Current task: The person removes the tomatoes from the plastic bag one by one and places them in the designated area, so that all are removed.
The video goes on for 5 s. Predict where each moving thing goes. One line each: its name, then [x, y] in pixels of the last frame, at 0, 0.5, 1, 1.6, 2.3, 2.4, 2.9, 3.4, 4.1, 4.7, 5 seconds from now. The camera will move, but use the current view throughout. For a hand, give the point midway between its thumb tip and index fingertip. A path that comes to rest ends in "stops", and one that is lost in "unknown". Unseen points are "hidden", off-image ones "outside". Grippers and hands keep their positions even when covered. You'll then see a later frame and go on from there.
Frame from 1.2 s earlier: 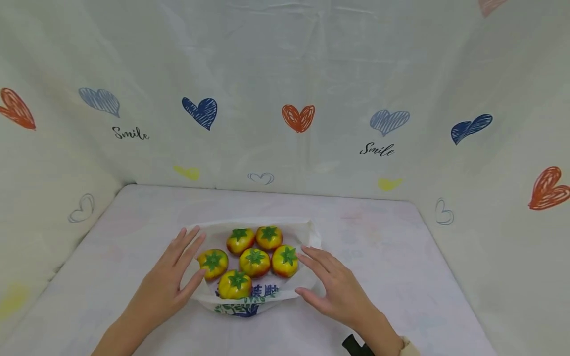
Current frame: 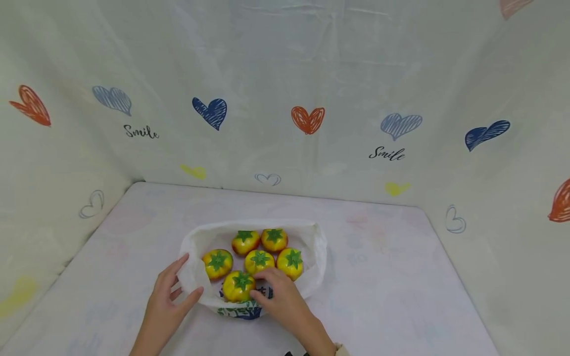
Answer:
yellow-red tomato: [239, 287] [238, 288] [236, 287] [235, 286] [234, 290] [235, 290] [238, 288] [245, 284] [268, 279] [295, 270] [309, 267]
right hand: [246, 289] [239, 293] [234, 292] [233, 292] [232, 297] [232, 297] [235, 294] [242, 290] [267, 287] [294, 279] [309, 277]

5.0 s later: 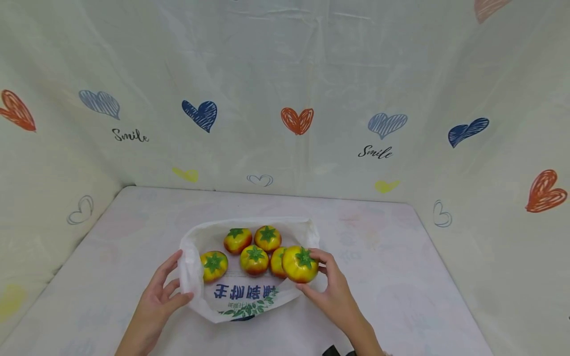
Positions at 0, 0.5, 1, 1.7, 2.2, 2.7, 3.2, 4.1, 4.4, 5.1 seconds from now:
yellow-red tomato: [300, 264] [320, 259] [337, 257] [348, 255] stops
right hand: [301, 274] [322, 269] [340, 264] [351, 264] [347, 263] [346, 262] [350, 258] [336, 257] [321, 261] [284, 270]

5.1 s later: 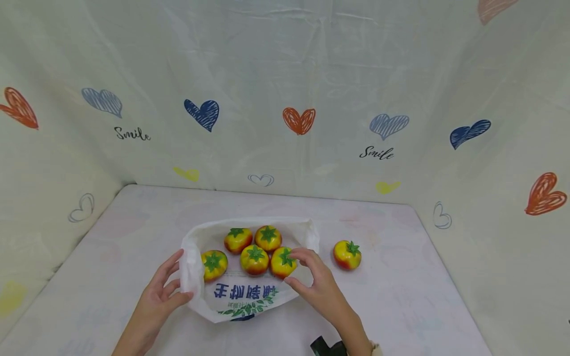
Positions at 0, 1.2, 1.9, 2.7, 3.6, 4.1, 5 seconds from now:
yellow-red tomato: [283, 262] [283, 262] [278, 262] [279, 262] [309, 259] [334, 257] [368, 255]
right hand: [284, 270] [279, 264] [273, 264] [273, 265] [306, 266] [332, 265] [367, 260]

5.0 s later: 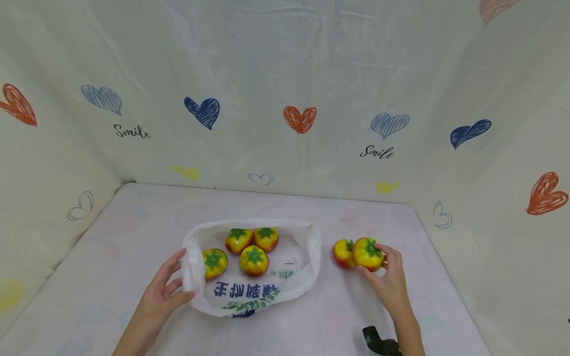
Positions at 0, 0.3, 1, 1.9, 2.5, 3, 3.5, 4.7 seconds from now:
yellow-red tomato: [369, 254] [374, 254] [376, 258] [378, 258] [347, 275] stops
right hand: [367, 259] [374, 258] [378, 262] [374, 261] [371, 268] [374, 264] [364, 260] [272, 271]

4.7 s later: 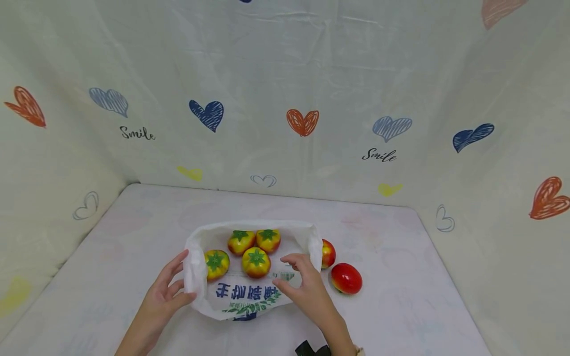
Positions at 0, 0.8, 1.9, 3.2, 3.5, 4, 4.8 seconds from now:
yellow-red tomato: [256, 263] [256, 263] [254, 264] [274, 264] [285, 264] [307, 266] [339, 280]
right hand: [274, 272] [254, 268] [251, 267] [270, 267] [282, 268] [306, 271] [337, 283]

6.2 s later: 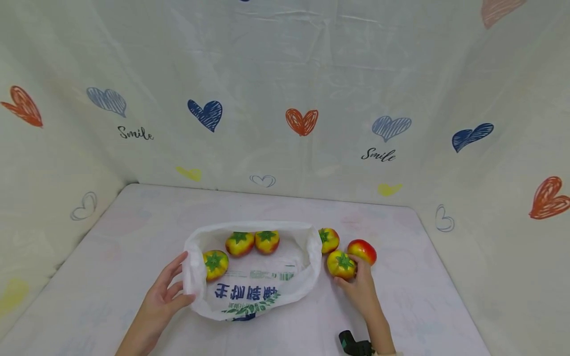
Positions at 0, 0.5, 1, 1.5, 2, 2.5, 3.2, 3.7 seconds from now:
right hand: [342, 270] [342, 268] [342, 268] [337, 264] [319, 262] [300, 252] [275, 245] [265, 242]

